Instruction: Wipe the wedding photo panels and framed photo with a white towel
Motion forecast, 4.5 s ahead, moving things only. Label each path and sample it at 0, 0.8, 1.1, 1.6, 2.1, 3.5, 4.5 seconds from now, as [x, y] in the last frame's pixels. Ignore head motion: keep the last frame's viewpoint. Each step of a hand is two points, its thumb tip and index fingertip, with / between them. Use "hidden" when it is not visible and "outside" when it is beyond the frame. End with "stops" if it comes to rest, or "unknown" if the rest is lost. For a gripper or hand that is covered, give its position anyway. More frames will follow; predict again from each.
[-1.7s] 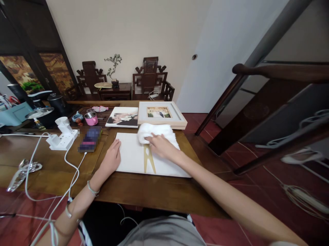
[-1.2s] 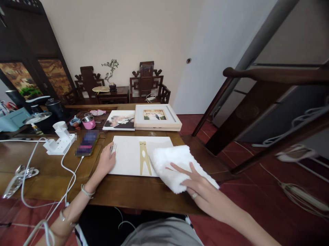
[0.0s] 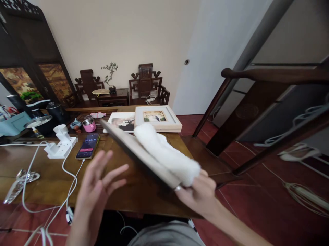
white towel: [166, 154] [185, 170] [192, 131] [173, 156] [170, 163] stops
dark wedding photo panel with white back: [140, 157] [143, 174] [114, 173] [111, 171] [112, 170] [107, 137] [114, 131]
light wedding photo panel: [122, 122] [122, 122] [122, 122] [122, 122] [122, 122] [113, 117] [117, 112]
left hand: [107, 177]/[104, 154] [127, 207]/[123, 187] [95, 214]/[91, 202] [103, 197]/[100, 187] [107, 192]/[103, 183] [107, 140]/[106, 139] [120, 130]/[115, 131]
right hand: [168, 174]/[179, 187] [174, 147]/[169, 147] [189, 144]/[191, 144] [168, 181]/[165, 177] [148, 128]/[144, 129] [125, 120]/[125, 119] [124, 127]/[122, 121]

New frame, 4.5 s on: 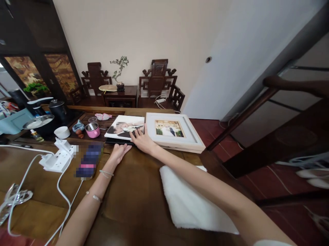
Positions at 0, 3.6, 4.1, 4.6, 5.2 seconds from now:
white towel: [193, 203] [193, 203] [213, 193] [222, 187] [198, 182]
wood-framed wedding photo: [170, 129] [139, 209] [149, 211] [158, 213] [171, 203]
left hand: [127, 143]/[121, 143] outside/[77, 230] unknown
right hand: [132, 140]/[130, 131] outside/[191, 217] [204, 225]/[187, 200] [254, 233]/[248, 216] [220, 216]/[191, 202]

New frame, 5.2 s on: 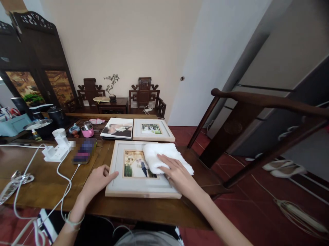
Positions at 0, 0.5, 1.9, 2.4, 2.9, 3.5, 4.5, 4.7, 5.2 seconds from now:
white towel: [163, 157] [159, 150] [159, 168] [161, 153] [158, 154] [155, 171] [165, 150] [171, 162] [165, 146]
left hand: [118, 172]/[114, 171] [117, 164]/[120, 153] stops
right hand: [173, 173]/[156, 168] [160, 165]/[148, 158] [167, 188]/[150, 185] [162, 169]/[149, 164] [160, 170]/[146, 163] [159, 189]/[142, 185] [170, 159]/[155, 156] [177, 178]/[158, 173] [168, 159]/[154, 152]

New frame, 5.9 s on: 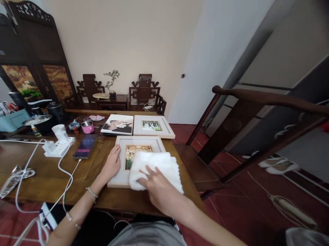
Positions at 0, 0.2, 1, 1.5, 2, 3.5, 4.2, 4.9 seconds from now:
white towel: [155, 169] [147, 169] [137, 138] [165, 141] [170, 149] [179, 175] [166, 150] [164, 143]
right hand: [155, 191]/[137, 182] [148, 190]/[131, 181] [138, 149]/[129, 147] [169, 151]/[156, 149] [178, 160]/[161, 155] [188, 198]/[163, 188] [171, 166]/[155, 160] [164, 155]/[153, 150]

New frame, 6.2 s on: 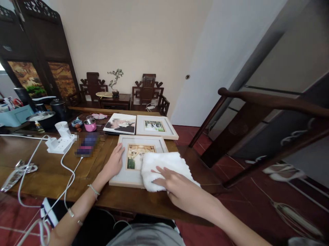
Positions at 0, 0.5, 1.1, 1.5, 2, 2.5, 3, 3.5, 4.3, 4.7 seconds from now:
white towel: [166, 169] [160, 145] [159, 152] [155, 151] [150, 152] [147, 162] [140, 142] [142, 164] [142, 165] [156, 169]
left hand: [120, 156]/[126, 148] [120, 156]/[126, 148] [120, 156]/[126, 148] [122, 154]/[126, 147] [121, 156]/[127, 148] [121, 156]/[126, 148] [124, 150]/[125, 142] [123, 149]/[126, 144] [125, 152]/[127, 145] [119, 157]/[126, 147]
right hand: [174, 189]/[152, 182] [159, 159]/[148, 153] [160, 167]/[145, 157] [156, 166]/[141, 159] [152, 168]/[136, 159] [151, 178]/[133, 173] [137, 157]/[127, 151] [143, 183]/[127, 178] [147, 181]/[131, 183] [161, 185]/[145, 187]

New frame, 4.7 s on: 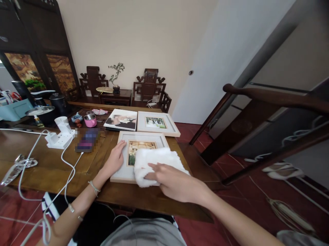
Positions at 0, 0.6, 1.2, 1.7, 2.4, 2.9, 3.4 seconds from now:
white towel: [158, 166] [186, 176] [164, 175] [162, 131] [163, 133] [184, 158] [173, 136]
right hand: [163, 182]/[146, 184] [187, 200]/[164, 189] [167, 202]/[150, 196] [162, 148]/[149, 141] [161, 141]/[152, 142] [187, 172]/[168, 168] [172, 147]/[161, 143]

